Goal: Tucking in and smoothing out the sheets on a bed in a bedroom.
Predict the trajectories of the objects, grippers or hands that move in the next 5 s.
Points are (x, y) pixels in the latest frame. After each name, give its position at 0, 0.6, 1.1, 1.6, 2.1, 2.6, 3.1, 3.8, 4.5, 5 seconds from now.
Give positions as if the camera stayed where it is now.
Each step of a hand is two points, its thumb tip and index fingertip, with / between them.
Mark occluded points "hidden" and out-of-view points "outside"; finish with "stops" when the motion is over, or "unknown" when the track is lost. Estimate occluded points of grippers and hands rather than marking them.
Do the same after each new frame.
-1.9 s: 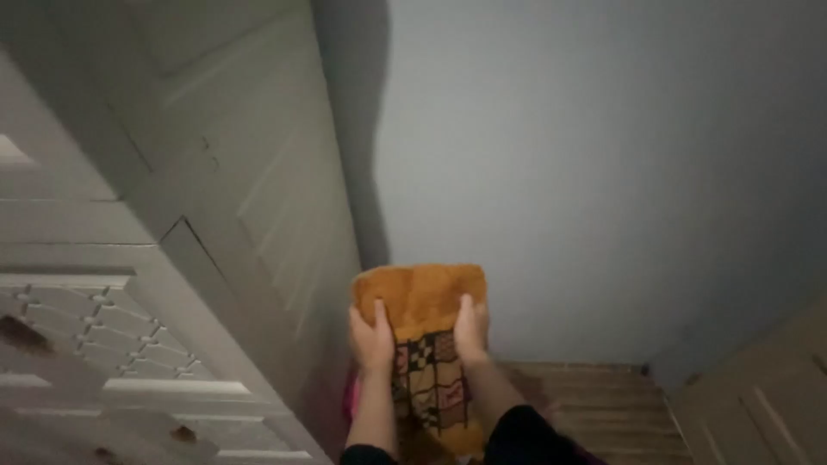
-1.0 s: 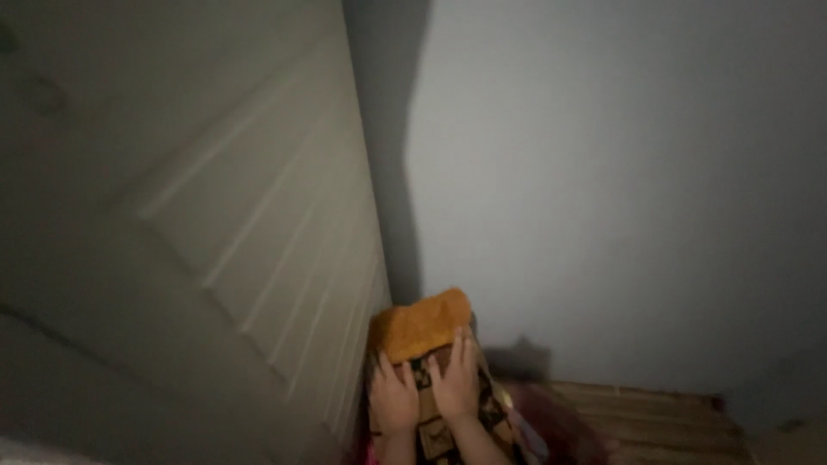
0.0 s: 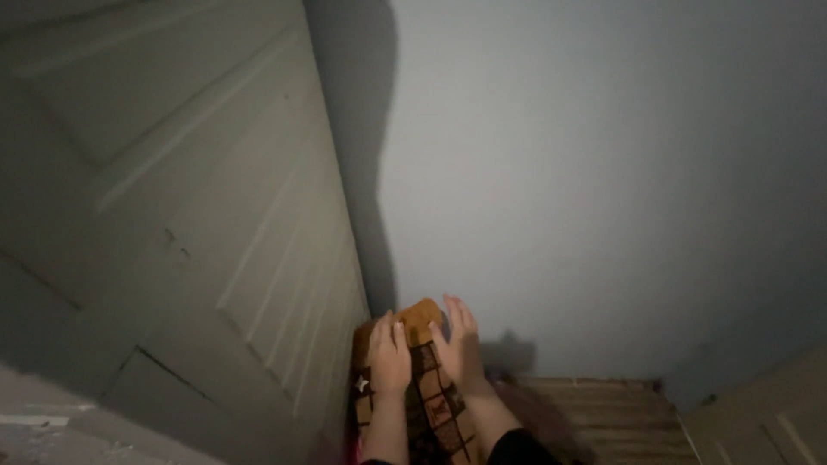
left hand: (396, 321)/(389, 310) (490, 354)/(480, 336) (615, 406)/(597, 382) outside/(756, 443) outside outside outside unknown
right hand: (434, 320)/(447, 294) (530, 365)/(550, 334) (671, 433)/(700, 398) outside outside outside unknown

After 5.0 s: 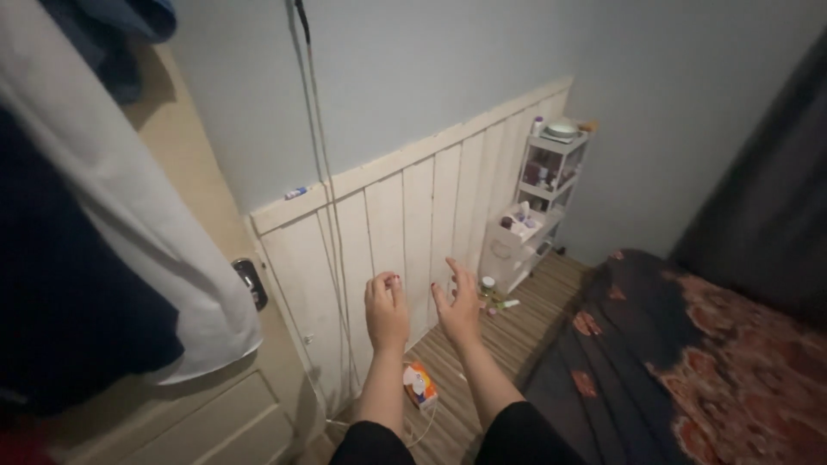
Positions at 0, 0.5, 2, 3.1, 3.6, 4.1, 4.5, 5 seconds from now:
left hand: (395, 280)/(392, 276) (452, 267)/(449, 263) (543, 237)/(544, 237) (598, 234)/(601, 236) (615, 203)/(618, 206) (625, 191)/(628, 194) (643, 171)/(645, 175) (661, 169)/(661, 173)
right hand: (434, 286)/(449, 257) (488, 282)/(506, 258) (587, 265)/(618, 256) (632, 252)/(657, 247) (656, 221)/(680, 217) (665, 205)/(685, 203) (684, 188)/(703, 186) (698, 182)/(717, 178)

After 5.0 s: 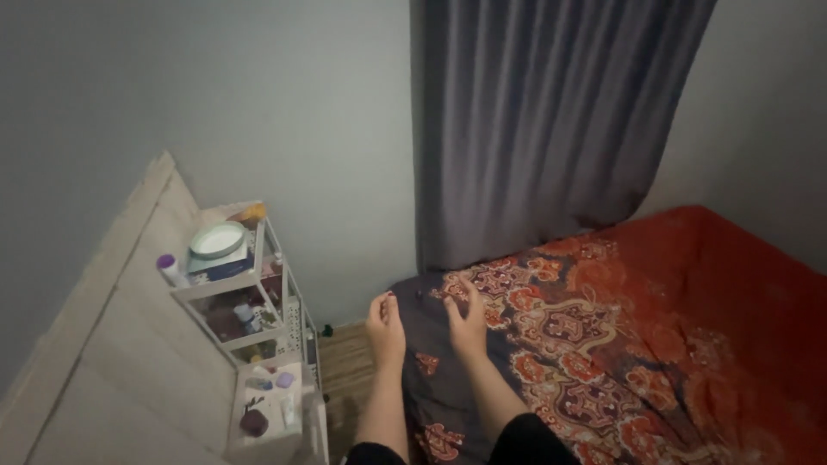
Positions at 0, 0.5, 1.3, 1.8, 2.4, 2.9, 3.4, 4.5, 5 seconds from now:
left hand: (391, 297)/(391, 295) (393, 235)/(394, 236) (412, 202)/(413, 203) (438, 191)/(441, 191) (460, 187)/(463, 189) (462, 191)/(465, 193) (461, 190)/(465, 192) (449, 211)/(453, 212) (419, 252)/(421, 254)
right hand: (448, 298)/(461, 278) (437, 241)/(451, 227) (442, 207)/(456, 198) (465, 203)/(481, 198) (478, 201)/(494, 197) (479, 201)/(495, 197) (481, 199)/(497, 197) (466, 216)/(479, 215) (432, 249)/(443, 248)

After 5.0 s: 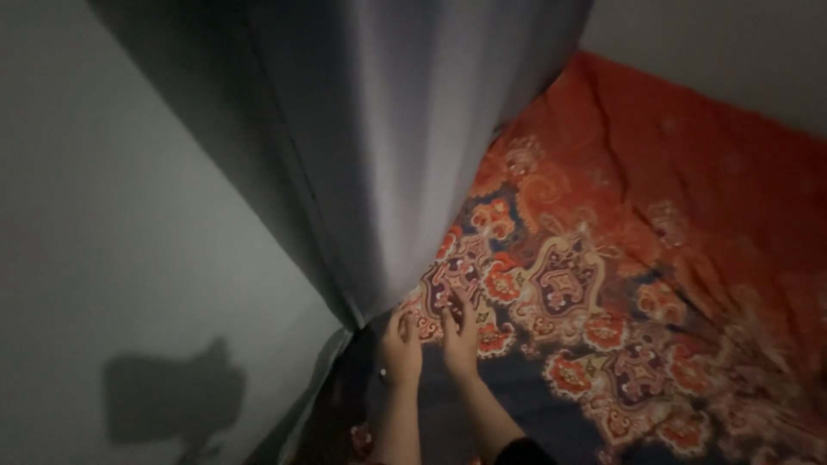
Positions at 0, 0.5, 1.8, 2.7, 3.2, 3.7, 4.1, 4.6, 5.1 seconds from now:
red and navy floral bed sheet: (659, 304) (659, 304) (580, 324) (587, 324) (573, 315) (584, 318) (592, 320) (582, 307) (664, 301)
left hand: (410, 315)/(409, 309) (377, 360)/(377, 356) (340, 443)/(341, 452) (342, 419)/(341, 421) outside unknown
right hand: (444, 309)/(453, 288) (414, 351)/(421, 332) (399, 380)/(404, 365) (407, 380)/(410, 363) (399, 383)/(402, 364) (412, 375)/(417, 358) (413, 372)/(419, 355) (416, 365)/(422, 349) (415, 344)/(421, 327)

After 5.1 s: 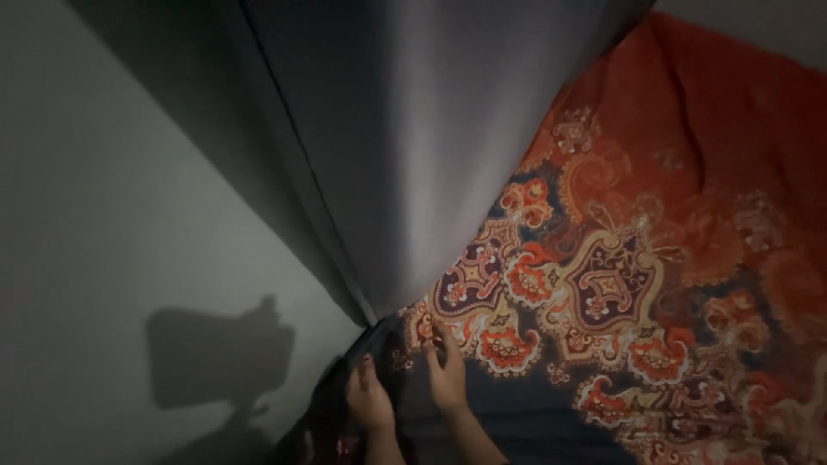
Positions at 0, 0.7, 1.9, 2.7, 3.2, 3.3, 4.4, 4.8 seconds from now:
left hand: (365, 359)/(367, 356) (415, 320)/(417, 310) (669, 345)/(658, 310) outside outside outside outside unknown
right hand: (427, 340)/(435, 320) (478, 325)/(489, 297) (808, 419)/outside outside outside outside unknown

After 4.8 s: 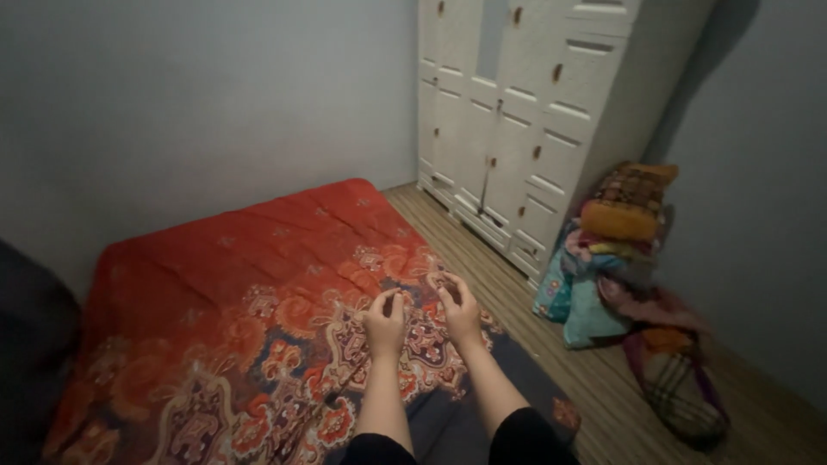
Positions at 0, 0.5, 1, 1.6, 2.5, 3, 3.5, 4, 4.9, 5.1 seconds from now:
left hand: (398, 294)/(398, 290) (435, 269)/(436, 266) (473, 260)/(474, 257) (531, 255)/(531, 253) (600, 236)/(599, 234) (637, 227)/(636, 225) (653, 217)/(650, 216) (660, 192)/(656, 192) (655, 170)/(651, 170) (657, 167)/(654, 167)
right hand: (440, 288)/(441, 273) (470, 275)/(475, 263) (501, 271)/(505, 262) (562, 268)/(562, 262) (627, 242)/(627, 237) (660, 232)/(660, 228) (675, 229)/(674, 225) (685, 203)/(682, 201) (679, 178)/(676, 176) (679, 171)/(675, 171)

